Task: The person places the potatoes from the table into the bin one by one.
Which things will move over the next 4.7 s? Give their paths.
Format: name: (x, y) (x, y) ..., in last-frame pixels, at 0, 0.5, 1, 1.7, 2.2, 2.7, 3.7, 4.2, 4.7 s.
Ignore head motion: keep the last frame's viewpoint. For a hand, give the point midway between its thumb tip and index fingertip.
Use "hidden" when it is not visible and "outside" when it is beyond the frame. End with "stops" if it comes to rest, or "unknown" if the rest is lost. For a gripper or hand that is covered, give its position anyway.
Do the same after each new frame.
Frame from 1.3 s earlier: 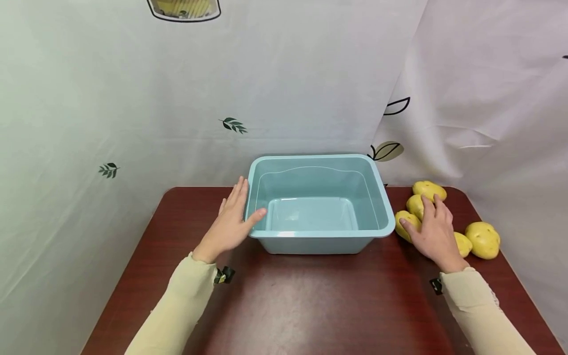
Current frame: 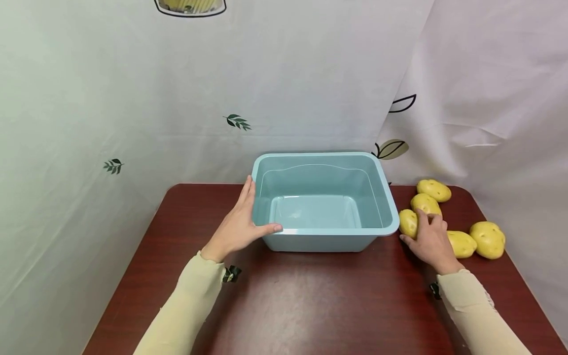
yellow potato: (410, 224) (409, 224) (410, 220) (412, 215) (414, 210) (416, 205) (415, 196) (412, 193) (403, 192)
right hand: (410, 224) (411, 225) (413, 222) (416, 216) (417, 210) (420, 205) (418, 196) (415, 194) (405, 193)

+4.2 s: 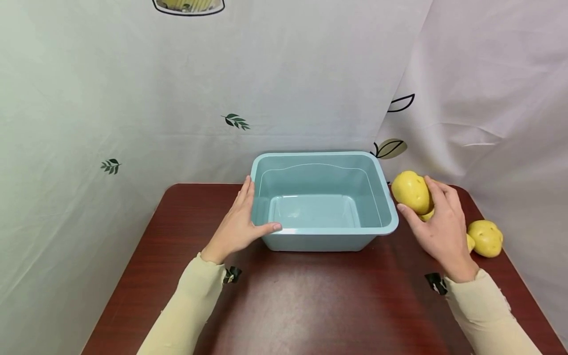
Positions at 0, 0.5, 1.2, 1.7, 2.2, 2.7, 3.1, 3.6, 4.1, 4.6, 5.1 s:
yellow potato: (411, 192) (403, 191) (383, 191) (370, 194) (364, 197) (364, 199) (326, 201) stops
right hand: (413, 193) (404, 192) (383, 193) (370, 196) (364, 199) (363, 201) (366, 200) (386, 198) (400, 200) (417, 205) (431, 212)

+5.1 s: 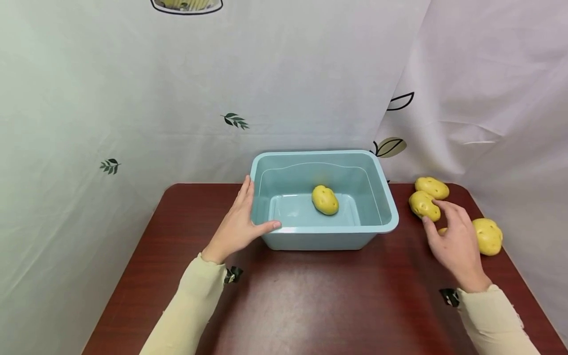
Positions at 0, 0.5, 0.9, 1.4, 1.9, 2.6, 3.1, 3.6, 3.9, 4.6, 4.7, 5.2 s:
yellow potato: (443, 233) (443, 233) (443, 233) (443, 233) (449, 245) (447, 244) (446, 243) (444, 238) (444, 237) (442, 230) stops
right hand: (430, 211) (448, 222) (454, 230) (450, 240) (450, 242) (449, 243) (447, 243) (446, 238) (446, 235) (444, 228) (444, 227) (445, 222)

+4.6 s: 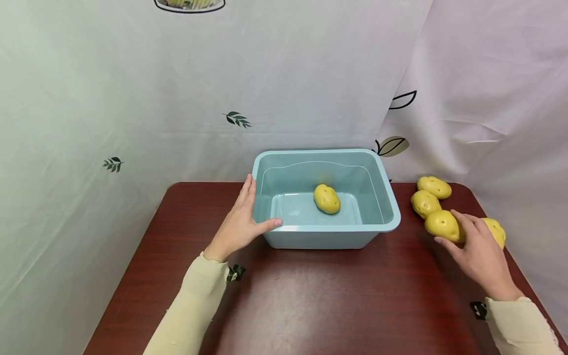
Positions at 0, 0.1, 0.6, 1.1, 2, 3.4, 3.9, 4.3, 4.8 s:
yellow potato: (446, 226) (445, 226) (446, 221) (443, 217) (437, 208) (423, 200) (416, 198) (412, 195) (409, 192)
right hand: (446, 227) (446, 226) (447, 221) (445, 218) (440, 211) (424, 202) (416, 201) (411, 198) (408, 196)

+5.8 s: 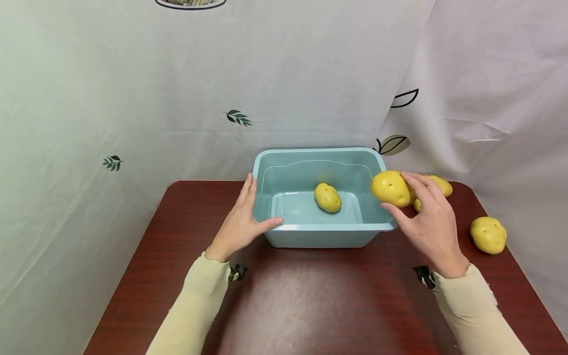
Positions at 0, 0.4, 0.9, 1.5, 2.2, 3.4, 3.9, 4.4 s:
yellow potato: (393, 188) (384, 190) (375, 192) (368, 197) (368, 199) (350, 220) stops
right hand: (392, 192) (383, 193) (374, 197) (367, 201) (366, 202) (397, 201) (411, 200) (426, 203)

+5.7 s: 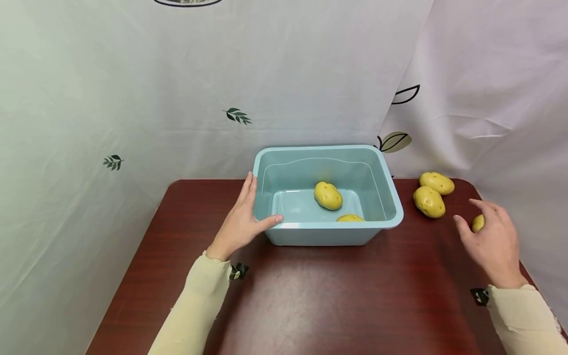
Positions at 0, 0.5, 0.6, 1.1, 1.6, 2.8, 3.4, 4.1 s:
right hand: (468, 210) (474, 213) (475, 214) (480, 217) (493, 222) (491, 228) (492, 229) (489, 223)

